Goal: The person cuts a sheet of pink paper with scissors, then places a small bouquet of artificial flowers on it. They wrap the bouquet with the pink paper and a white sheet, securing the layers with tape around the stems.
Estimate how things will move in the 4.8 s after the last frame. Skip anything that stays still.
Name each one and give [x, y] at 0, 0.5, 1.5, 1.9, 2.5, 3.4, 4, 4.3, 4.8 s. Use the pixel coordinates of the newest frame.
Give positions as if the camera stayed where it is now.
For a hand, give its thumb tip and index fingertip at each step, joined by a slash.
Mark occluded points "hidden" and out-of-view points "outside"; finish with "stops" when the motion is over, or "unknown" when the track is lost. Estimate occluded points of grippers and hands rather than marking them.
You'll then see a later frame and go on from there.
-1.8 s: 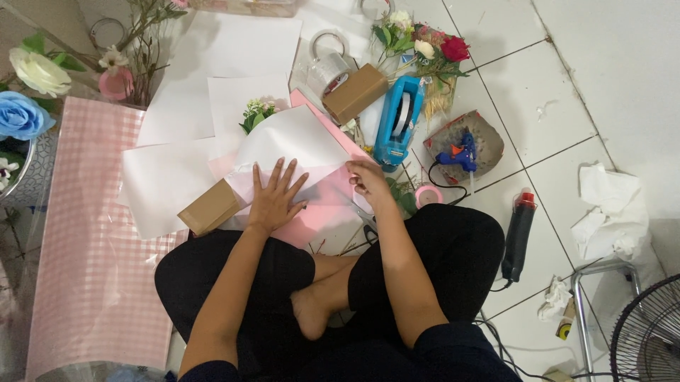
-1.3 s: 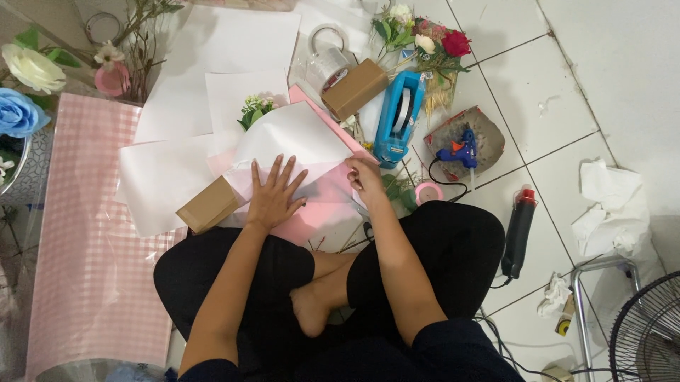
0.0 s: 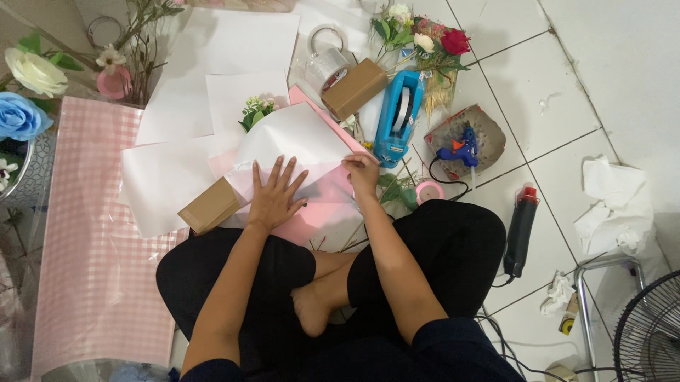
artificial flower bouquet with brown box base: [236, 176] [237, 176] [238, 176] [237, 177] [235, 150] [292, 160] [283, 162] stops
folded translucent white wrapping sheet: [297, 154] [299, 154] [302, 152] [302, 151] [281, 144] [234, 112] [214, 131] stops
left hand: [307, 199]/[309, 171] [308, 199]/[310, 171] [307, 200]/[309, 172] [288, 201]/[294, 169] [240, 194]/[225, 165] [294, 196]/[287, 190] [291, 199]/[275, 194] stops
right hand: [342, 161]/[346, 158] [348, 158]/[356, 152] [346, 153]/[357, 149] [355, 158]/[362, 145] [358, 165]/[370, 147] [298, 205]/[314, 175] [294, 206]/[305, 179] [297, 207]/[306, 179] [299, 210]/[304, 182]

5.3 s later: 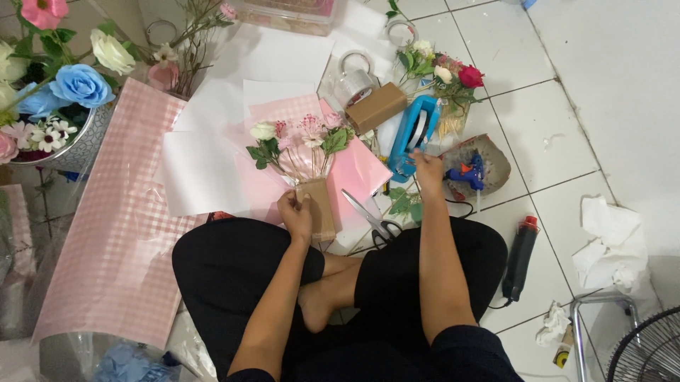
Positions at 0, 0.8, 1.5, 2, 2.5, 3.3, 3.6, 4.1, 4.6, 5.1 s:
artificial flower bouquet with brown box base: [307, 163] [310, 164] [311, 164] [312, 161] [314, 163] [315, 160] [316, 155] [318, 153] [317, 152] [316, 162]
folded translucent white wrapping sheet: [250, 127] [252, 132] [253, 131] [252, 127] [259, 121] [263, 115] [264, 118] [263, 120] [264, 119] [265, 125]
strip of clear tape: [409, 159] [413, 184] [407, 200] [413, 181] [411, 178] [357, 180] [297, 185] [304, 185] [310, 185] [316, 184]
left hand: [307, 195]/[294, 194] [308, 197]/[295, 194] [310, 196]/[297, 195] [310, 193]/[298, 190] [313, 194]/[299, 188] [318, 197]/[305, 192] [322, 201]/[309, 200] [321, 202]/[310, 203] [316, 201]/[309, 203] [319, 197]/[306, 195]
right hand: [415, 149]/[411, 152] [410, 182]/[407, 188] [403, 203]/[405, 203] [411, 177]/[414, 180] [409, 180]/[410, 176] [359, 184]/[353, 180] [302, 189]/[300, 190] [303, 181]/[305, 186] [309, 187]/[308, 188] [325, 186]/[324, 183]

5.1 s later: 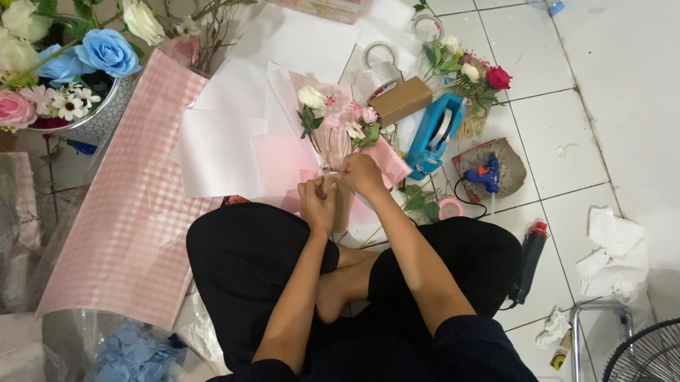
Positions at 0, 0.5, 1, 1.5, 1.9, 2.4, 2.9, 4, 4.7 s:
artificial flower bouquet with brown box base: [335, 151] [335, 153] [325, 155] [329, 155] [330, 153] [322, 157] [321, 154] [421, 98] [417, 103]
folded translucent white wrapping sheet: [286, 108] [283, 95] [261, 113] [262, 115] [258, 110] [251, 121] [251, 118] [386, 34] [386, 28]
flat translucent white paper sheet: [278, 143] [278, 143] [278, 143] [278, 143] [278, 143] [278, 143] [278, 143] [309, 126] [312, 141]
left hand: [335, 186]/[322, 183] [332, 186]/[316, 182] [324, 188]/[312, 182] [328, 187]/[321, 180] [329, 187]/[321, 180] [329, 189]/[321, 183] [327, 191]/[317, 183] [285, 180]/[269, 164] [277, 172]/[270, 167]
right hand: [342, 175]/[341, 172] [344, 177]/[346, 176] [340, 175]/[342, 174] [339, 178]/[350, 170] [350, 174]/[357, 168] [345, 184]/[350, 172] [338, 190]/[348, 172] [414, 158]/[431, 143] [334, 212]/[333, 182]

